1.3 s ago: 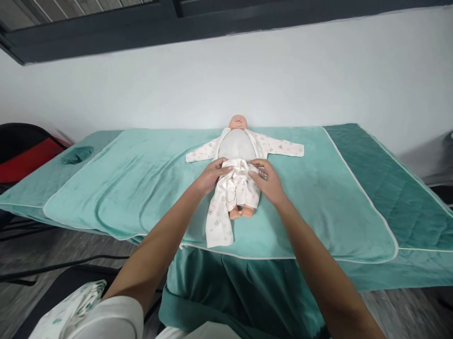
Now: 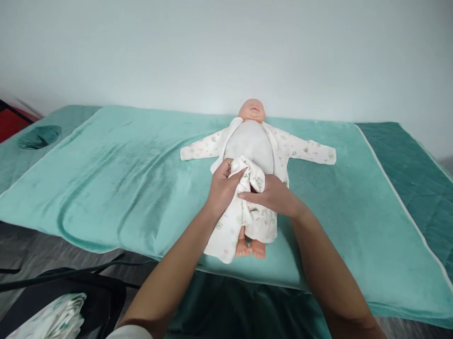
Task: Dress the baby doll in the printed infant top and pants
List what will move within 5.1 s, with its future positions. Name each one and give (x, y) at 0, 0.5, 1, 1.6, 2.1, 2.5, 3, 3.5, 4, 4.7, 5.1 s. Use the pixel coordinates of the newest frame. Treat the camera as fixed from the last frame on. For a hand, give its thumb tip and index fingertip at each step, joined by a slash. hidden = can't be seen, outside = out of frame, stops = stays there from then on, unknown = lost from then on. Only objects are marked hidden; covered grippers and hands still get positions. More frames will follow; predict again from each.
white printed infant pants: (240, 205) (251, 202) (255, 208) (260, 209) (249, 209) (248, 231) (252, 248) (251, 250) (242, 239) (243, 233) (245, 235)
left hand: (246, 169)/(241, 172) (251, 183)/(247, 176) (249, 199)/(248, 192) (263, 209)/(258, 197) (252, 197)/(248, 193) (246, 242)/(238, 235) (239, 271)/(237, 271) unknown
right hand: (240, 195)/(247, 192) (256, 182)/(259, 180) (255, 198)/(247, 189) (250, 190)/(245, 184) (253, 217)/(245, 203) (257, 215)/(256, 214) (253, 220)/(253, 218) (247, 222)/(250, 221) (240, 218)/(248, 218) (244, 209)/(248, 210) (245, 215)/(241, 213)

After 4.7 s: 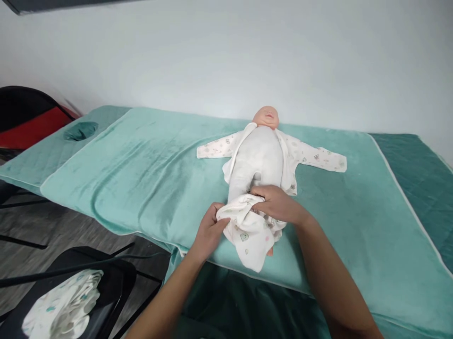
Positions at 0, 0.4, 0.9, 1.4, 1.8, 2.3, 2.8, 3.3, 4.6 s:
white printed infant pants: (250, 229) (251, 231) (245, 215) (248, 205) (251, 206) (252, 206) (252, 206) (252, 206) (252, 211)
left hand: (231, 217)/(227, 216) (233, 235)/(231, 225) (226, 197)/(225, 194) (233, 175)/(233, 176) (229, 181)/(231, 175) (235, 149)/(236, 148) (236, 149)/(231, 154) (214, 148)/(210, 149) (236, 187)/(237, 182)
right hand: (253, 205)/(256, 206) (253, 210)/(250, 208) (248, 209)/(260, 205) (255, 189)/(262, 191) (261, 183)/(263, 189) (290, 161)/(294, 161) (286, 160)/(289, 161) (285, 161)/(288, 164) (271, 199)/(276, 195)

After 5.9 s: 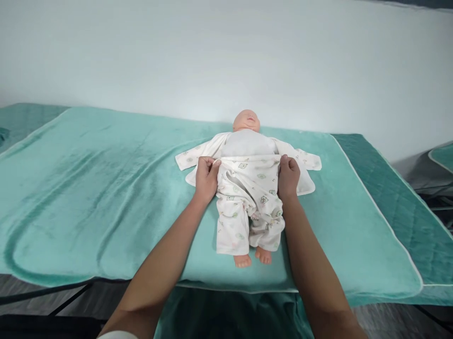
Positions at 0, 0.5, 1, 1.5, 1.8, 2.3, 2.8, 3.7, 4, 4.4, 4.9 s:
left hand: (220, 161)/(216, 164) (225, 175)/(224, 173) (229, 184)/(233, 179) (227, 168)/(219, 172) (227, 171)/(222, 166) (226, 173)/(225, 173) (226, 166)/(224, 171) (230, 166)/(227, 167) (228, 147)/(225, 151) (233, 145)/(229, 149) (228, 146)/(225, 151)
right hand: (284, 153)/(281, 167) (270, 169)/(271, 170) (263, 173)/(267, 166) (264, 166)/(265, 164) (266, 166)/(268, 166) (265, 164)/(265, 160) (240, 165)/(248, 167) (248, 149)/(254, 157) (250, 151)/(256, 158) (265, 141)/(267, 149) (264, 149)/(267, 156)

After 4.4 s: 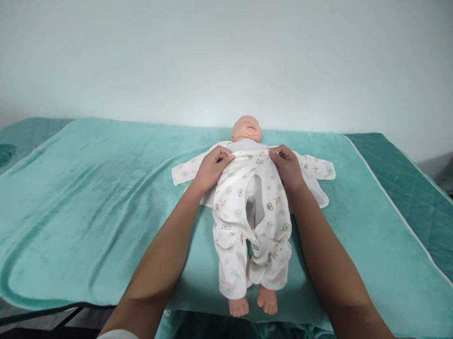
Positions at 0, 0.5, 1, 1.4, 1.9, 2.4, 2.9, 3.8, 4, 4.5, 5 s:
left hand: (234, 156)/(230, 160) (229, 157)/(226, 162) (230, 153)/(227, 158) (225, 166)/(223, 169) (223, 181)/(222, 176) (225, 181)/(226, 171) (224, 185)/(226, 171) (229, 186)/(229, 174) (227, 186)/(228, 174) (229, 185)/(229, 175) (230, 181)/(236, 175)
right hand: (270, 151)/(273, 159) (270, 160)/(273, 167) (267, 160)/(270, 164) (270, 163)/(273, 170) (271, 178)/(270, 175) (271, 171)/(271, 169) (266, 170)/(269, 165) (264, 174)/(267, 166) (264, 174)/(268, 167) (265, 171)/(269, 166) (265, 173)/(263, 168)

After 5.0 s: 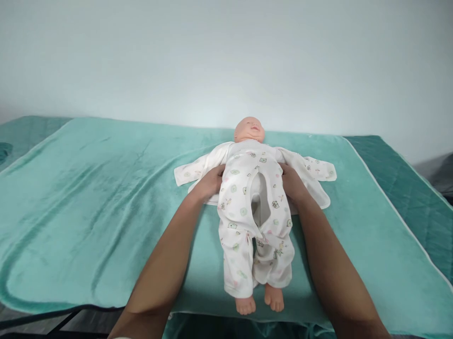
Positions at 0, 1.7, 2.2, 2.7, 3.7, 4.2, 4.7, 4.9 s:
white printed infant pants: (255, 215) (253, 212) (253, 210) (251, 211) (251, 208) (251, 205) (250, 203) (252, 207)
left hand: (233, 181)/(239, 176) (234, 165)/(236, 163) (235, 166)/(237, 163) (228, 153)/(230, 153) (236, 141)/(231, 145) (235, 145)/(235, 145) (222, 186)/(227, 178) (218, 209)/(224, 199)

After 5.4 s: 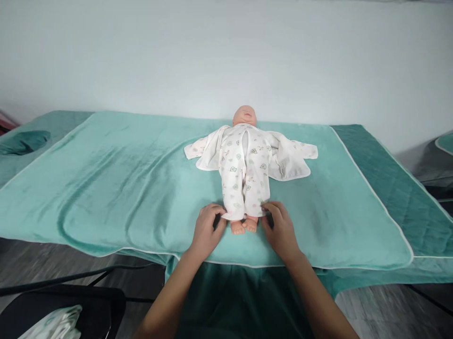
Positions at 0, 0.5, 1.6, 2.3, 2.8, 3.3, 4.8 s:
left hand: (224, 217)/(226, 215) (221, 226)/(228, 217) (237, 173)/(236, 159) (239, 173)/(237, 163) (219, 184)/(218, 195) (218, 186)/(221, 189) (208, 147)/(208, 155)
right hand: (265, 215)/(259, 206) (265, 229)/(258, 221) (262, 179)/(255, 172) (258, 182)/(251, 179) (262, 187)/(259, 192) (275, 186)/(271, 188) (257, 132)/(261, 138)

